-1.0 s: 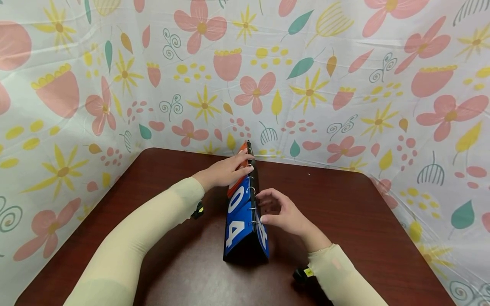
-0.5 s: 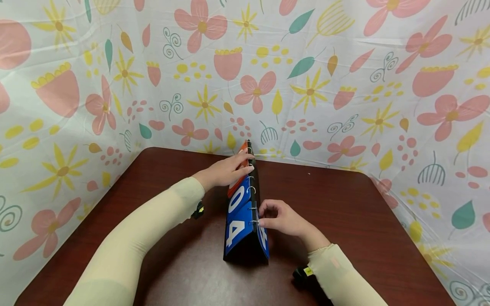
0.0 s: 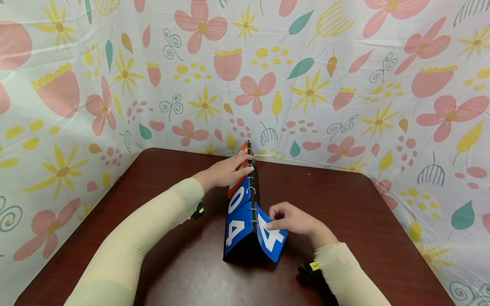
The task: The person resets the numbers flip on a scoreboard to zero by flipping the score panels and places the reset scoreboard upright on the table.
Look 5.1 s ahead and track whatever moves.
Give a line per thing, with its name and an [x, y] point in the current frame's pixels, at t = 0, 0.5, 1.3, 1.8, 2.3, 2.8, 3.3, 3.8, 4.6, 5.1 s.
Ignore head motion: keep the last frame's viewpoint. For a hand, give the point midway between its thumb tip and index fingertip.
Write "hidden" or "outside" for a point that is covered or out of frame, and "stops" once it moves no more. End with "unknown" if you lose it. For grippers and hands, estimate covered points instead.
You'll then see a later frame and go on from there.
right hand: [278, 226] [280, 224] [277, 225] [287, 226] [300, 203] [320, 189] [295, 204] [265, 221] [266, 215] [267, 215]

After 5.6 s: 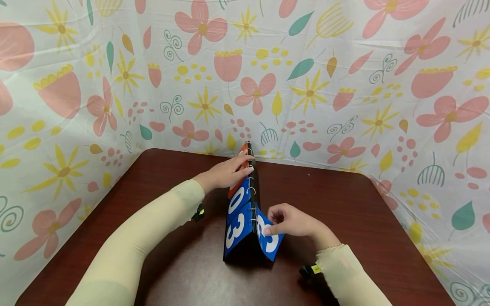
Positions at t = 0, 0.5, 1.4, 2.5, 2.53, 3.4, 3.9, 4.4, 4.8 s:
right hand: [277, 230] [278, 232] [283, 219] [291, 209] [292, 207] [299, 189] [266, 199] [251, 216] [251, 220]

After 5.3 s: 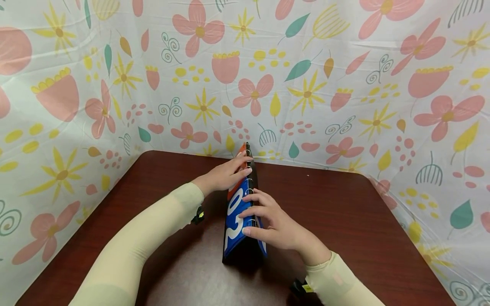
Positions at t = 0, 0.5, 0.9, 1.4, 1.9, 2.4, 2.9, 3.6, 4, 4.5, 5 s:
right hand: [250, 225] [260, 204] [258, 210] [255, 219] [261, 206] [263, 220] [266, 232] [280, 237] [290, 221] [295, 185] [298, 182]

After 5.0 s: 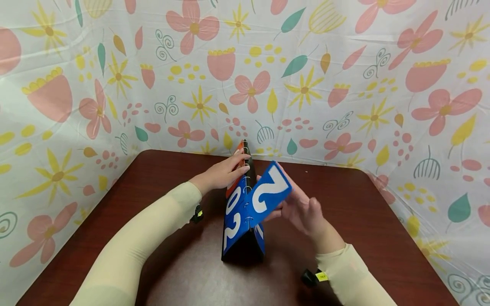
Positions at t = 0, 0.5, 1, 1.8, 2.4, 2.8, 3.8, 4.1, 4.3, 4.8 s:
right hand: [296, 178] [253, 204] [246, 211] [243, 230] [268, 217] [268, 226] [286, 209] [299, 188] [301, 179] [261, 206]

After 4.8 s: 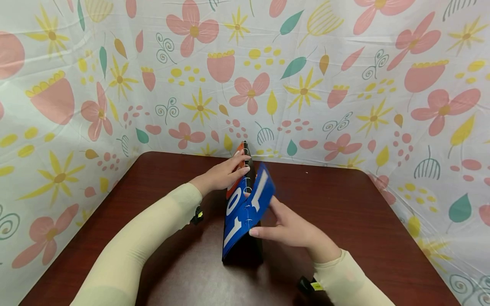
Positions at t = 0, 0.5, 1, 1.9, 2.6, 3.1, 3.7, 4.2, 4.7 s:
left hand: [258, 164] [258, 163] [258, 163] [258, 163] [258, 163] [258, 163] [256, 158] [259, 150] [249, 148]
right hand: [261, 207] [245, 224] [246, 228] [265, 222] [265, 224] [264, 235] [252, 228] [248, 234] [256, 236]

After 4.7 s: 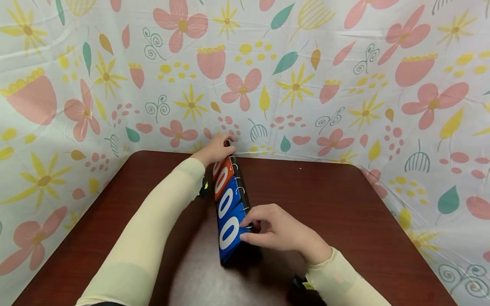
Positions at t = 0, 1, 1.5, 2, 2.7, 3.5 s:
flip scoreboard with orange and blue number cards: [231, 200] [237, 195] [244, 192] stops
left hand: [243, 145] [201, 156] [200, 163] stops
right hand: [249, 234] [299, 187] [303, 173] stops

